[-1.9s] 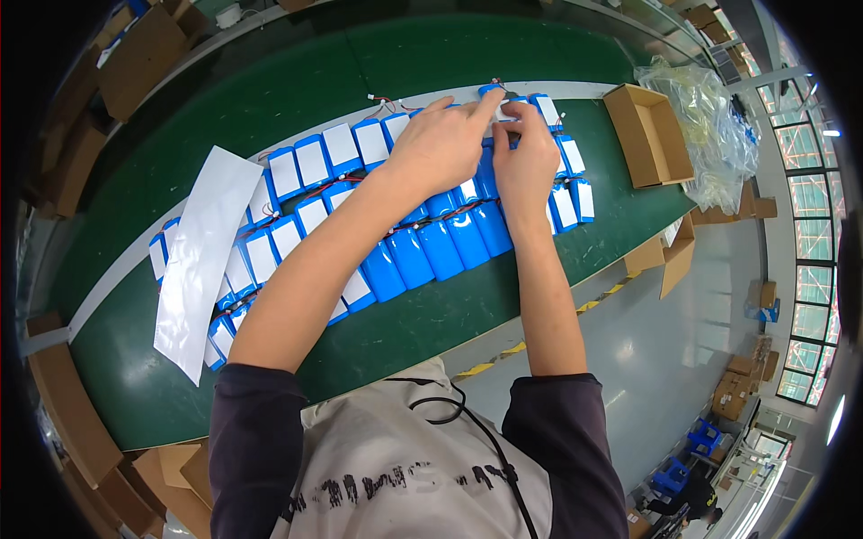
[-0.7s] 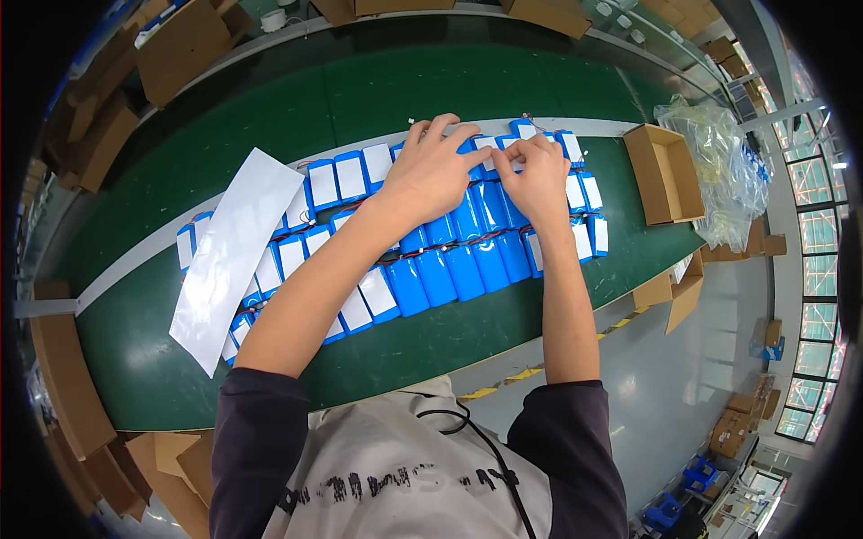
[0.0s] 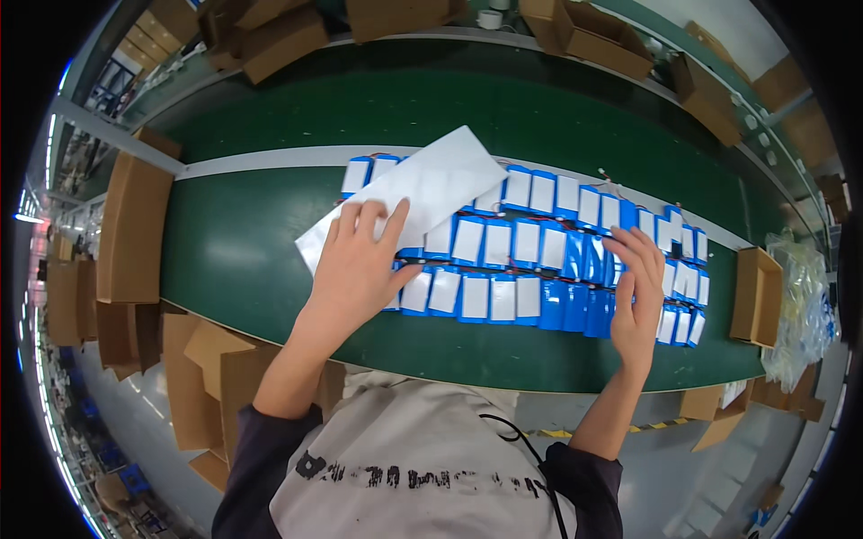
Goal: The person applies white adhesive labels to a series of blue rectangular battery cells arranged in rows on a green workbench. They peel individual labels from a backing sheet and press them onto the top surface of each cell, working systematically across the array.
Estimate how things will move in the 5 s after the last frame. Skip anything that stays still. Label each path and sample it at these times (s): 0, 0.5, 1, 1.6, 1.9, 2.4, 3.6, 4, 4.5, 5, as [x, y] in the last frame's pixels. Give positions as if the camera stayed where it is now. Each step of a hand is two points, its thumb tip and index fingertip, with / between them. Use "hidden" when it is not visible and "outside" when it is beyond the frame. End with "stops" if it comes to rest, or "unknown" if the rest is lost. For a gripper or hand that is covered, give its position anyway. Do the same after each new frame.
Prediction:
white glossy label backing sheet: [405, 199] [384, 174] [382, 176] [425, 186] [431, 201] [402, 205] [415, 201] [415, 201] [415, 201] [420, 218]
white adhesive label: hidden hidden hidden [436, 272] [490, 272] [572, 272] [654, 273] stops
left hand: [409, 252]/[406, 215] [332, 200]/[353, 212] [350, 209]/[373, 206] [394, 185]/[408, 178] [408, 192]/[416, 183] [358, 208]/[344, 172] [623, 278]/[629, 274] [620, 285]/[643, 278] [501, 293]/[530, 268] [393, 327]/[408, 297]
right hand: [617, 268]/[609, 244] [420, 268]/[461, 216] [411, 298]/[416, 294] [467, 290]/[481, 274] [449, 295]/[447, 282] [582, 283]/[592, 263] [655, 264]/[658, 260] [659, 261]/[663, 249] [577, 302]/[611, 263] [434, 296]/[431, 266]

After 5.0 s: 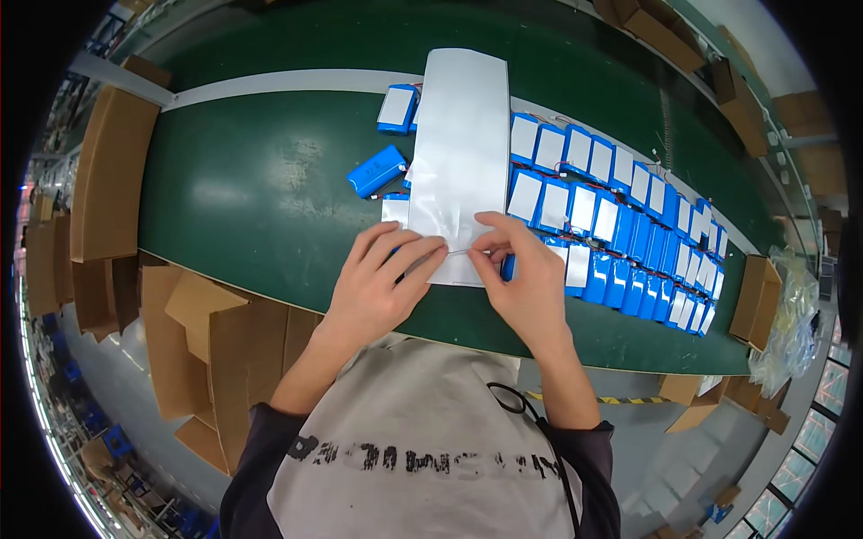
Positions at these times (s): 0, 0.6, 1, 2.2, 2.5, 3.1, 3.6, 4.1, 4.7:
white glossy label backing sheet: [461, 162] [442, 170] [73, 144] hidden hidden hidden hidden hidden hidden
white sheet of adhesive labels: hidden hidden hidden hidden hidden hidden [435, 271] [393, 235] [480, 257]
left hand: [419, 282]/[445, 250] [354, 234]/[366, 208] [59, 245]/[61, 232] unknown
right hand: [476, 252]/[480, 219] [583, 240]/[584, 233] [597, 259]/[594, 259] [355, 512]/[284, 477] [416, 504]/[383, 471] [542, 361]/[528, 346] [478, 262]/[489, 192] [426, 342]/[400, 301] [542, 203]/[516, 181]

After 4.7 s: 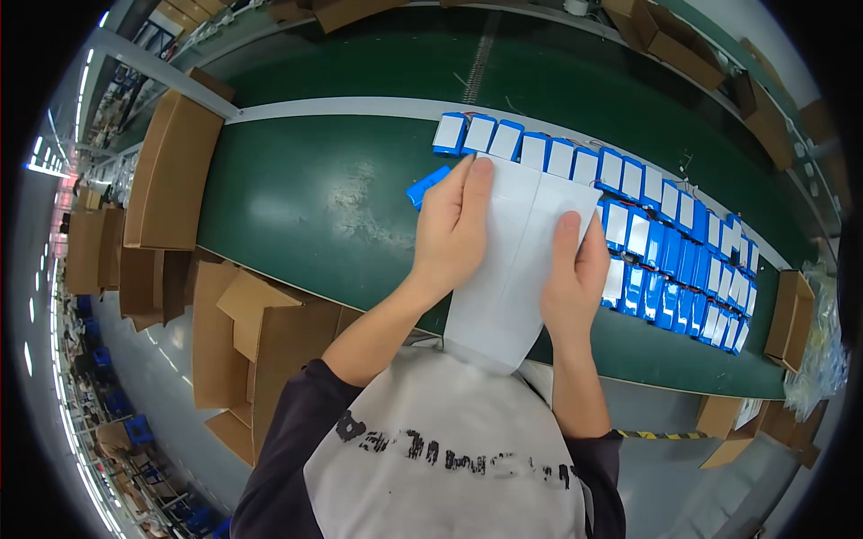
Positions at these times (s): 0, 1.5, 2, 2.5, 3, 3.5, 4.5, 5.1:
white sheet of adhesive labels: [519, 256] [467, 202] [434, 194] [418, 213] stops
strip of white labels: hidden [537, 216] [681, 263] [681, 260] [661, 253] [680, 257] [704, 226] [714, 261]
left hand: [481, 162]/[504, 181] [484, 146]/[480, 108] [502, 148]/[520, 127] [629, 236]/[642, 227] [622, 246]/[647, 238] [623, 261]/[652, 244] [671, 234]/[684, 222] [673, 233]/[686, 219]
right hand: [572, 211]/[551, 194] [570, 240]/[559, 209] [690, 243]/[690, 248] [676, 235]/[677, 241] [658, 231]/[659, 234] [683, 237]/[682, 238] [698, 207]/[700, 180] [718, 263]/[714, 231]

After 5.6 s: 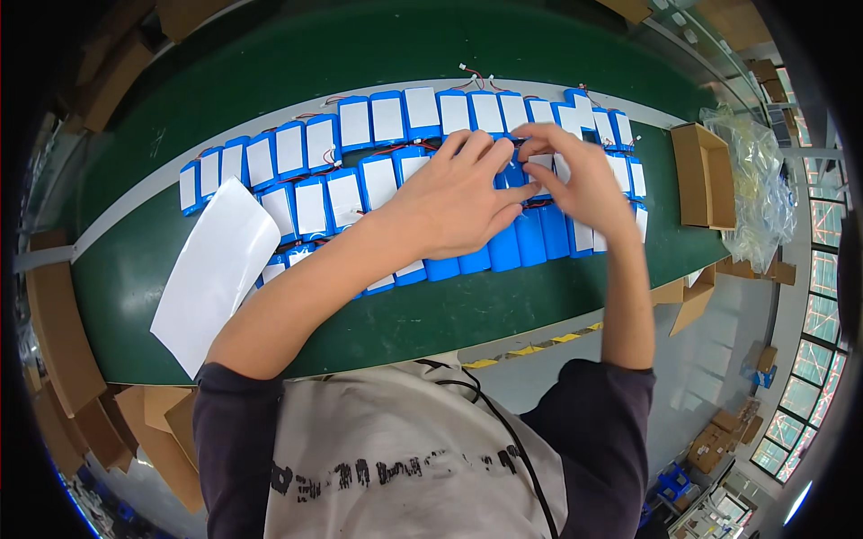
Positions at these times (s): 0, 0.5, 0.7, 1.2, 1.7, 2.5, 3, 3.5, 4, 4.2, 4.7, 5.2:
white sheet of adhesive labels: [213, 272] [213, 272] [213, 275] [264, 203] [369, 165] [388, 206] [315, 158] [229, 214] stops
strip of white labels: hidden hidden hidden [268, 344] [342, 317] [389, 277] [417, 288] [584, 238] [591, 230] [591, 226] [556, 245] [515, 254]
left hand: [514, 210]/[527, 189] [314, 278]/[305, 213] [215, 339]/[201, 310] [205, 313]/[230, 294] [249, 281]/[336, 246] [312, 194]/[371, 176] [231, 177]/[245, 138] [373, 252]/[391, 221] [537, 261]/[551, 234] [531, 266]/[541, 242] [509, 280]/[529, 251] [464, 333]/[478, 316]
right hand: [536, 163]/[521, 137] [587, 169]/[587, 158] [486, 232]/[484, 217] [281, 288]/[258, 250] [353, 315]/[376, 260] [365, 364]/[398, 254] [445, 277]/[439, 244] [578, 216]/[581, 217] [579, 201]/[579, 199] [585, 199]/[582, 195] [535, 224]/[527, 214] [516, 238]/[490, 188]

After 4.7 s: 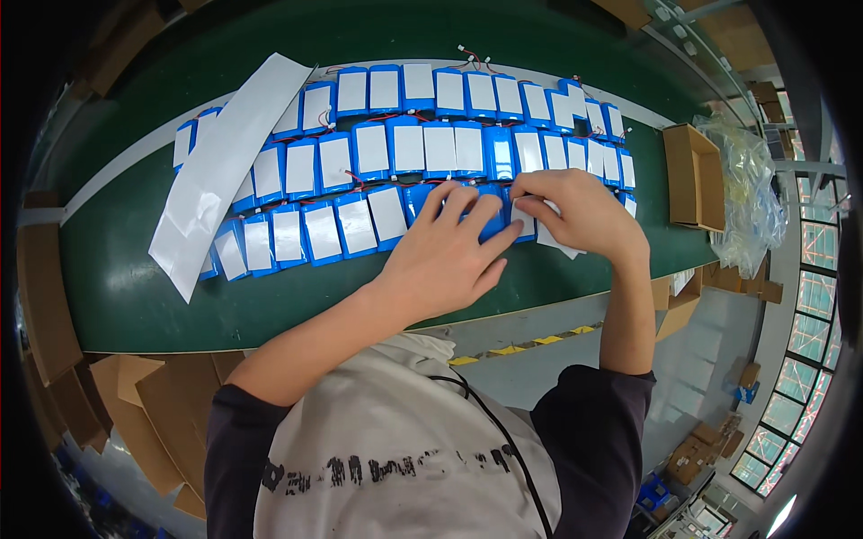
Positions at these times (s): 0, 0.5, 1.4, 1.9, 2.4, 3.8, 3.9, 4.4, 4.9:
strip of white labels: [545, 226] [503, 224] [439, 221] [489, 238] [493, 211] [520, 245] [542, 242] [496, 217] hidden
left hand: [495, 259]/[517, 230] [447, 308]/[462, 290] [399, 263]/[432, 229] [428, 256]/[440, 215] [426, 288]/[439, 253] [441, 283]/[440, 193] [437, 260]/[442, 187] [463, 270]/[489, 230] [256, 238]/[232, 188]
right hand: [524, 204]/[517, 194] [504, 210]/[481, 156] [443, 205]/[402, 187] [506, 227]/[506, 174] [522, 206]/[502, 181] [520, 245]/[527, 238] [546, 230]/[550, 224] [502, 210]/[510, 198] [546, 198]/[558, 187]

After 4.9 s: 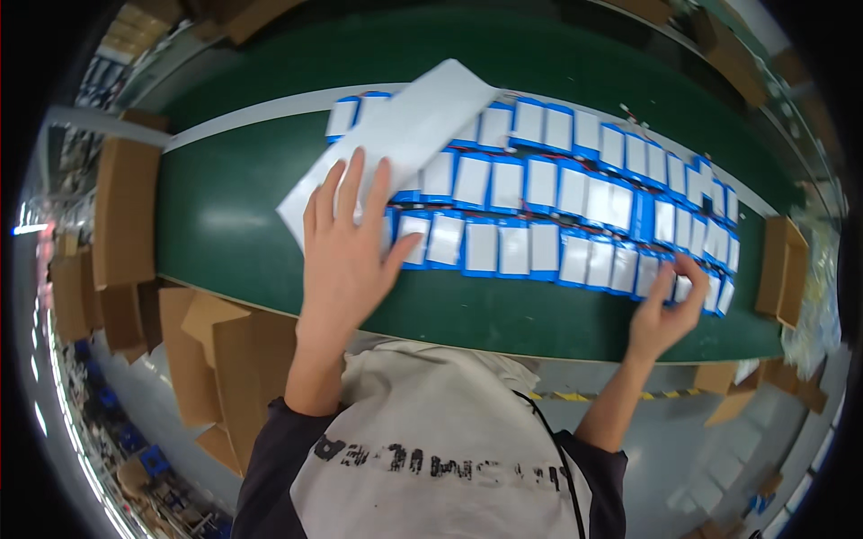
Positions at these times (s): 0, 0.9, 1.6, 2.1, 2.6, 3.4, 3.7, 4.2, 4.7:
white sheet of adhesive labels: [388, 151] [379, 124] [364, 164] [358, 167] [285, 184] [245, 165] stops
white adhesive label: hidden [427, 264] [657, 221] [645, 221] [642, 213] [659, 220] stops
pair of blue labelled battery cells: [719, 294] [719, 294] [719, 294] [719, 294] [719, 294] [712, 298] [702, 309] [803, 287] [791, 257]
pair of blue labelled battery cells: [364, 236] [364, 236] [364, 236] [364, 236] [364, 236] [394, 239] [395, 246] [395, 256] [523, 355]
left hand: [404, 230]/[395, 176] [392, 232]/[382, 209] [325, 215]/[319, 191] [323, 227]/[317, 208] [241, 236]/[233, 219] [382, 272]/[374, 199] [394, 275]/[385, 208] [409, 283]/[397, 220] [541, 383]/[562, 312]
right hand: [666, 265]/[679, 258] [435, 265]/[445, 247] [676, 221]/[680, 204] [651, 202]/[647, 193] [640, 212]/[642, 201] [669, 309]/[709, 272] [671, 315]/[708, 289] [792, 276]/[805, 283] [638, 320]/[569, 255]

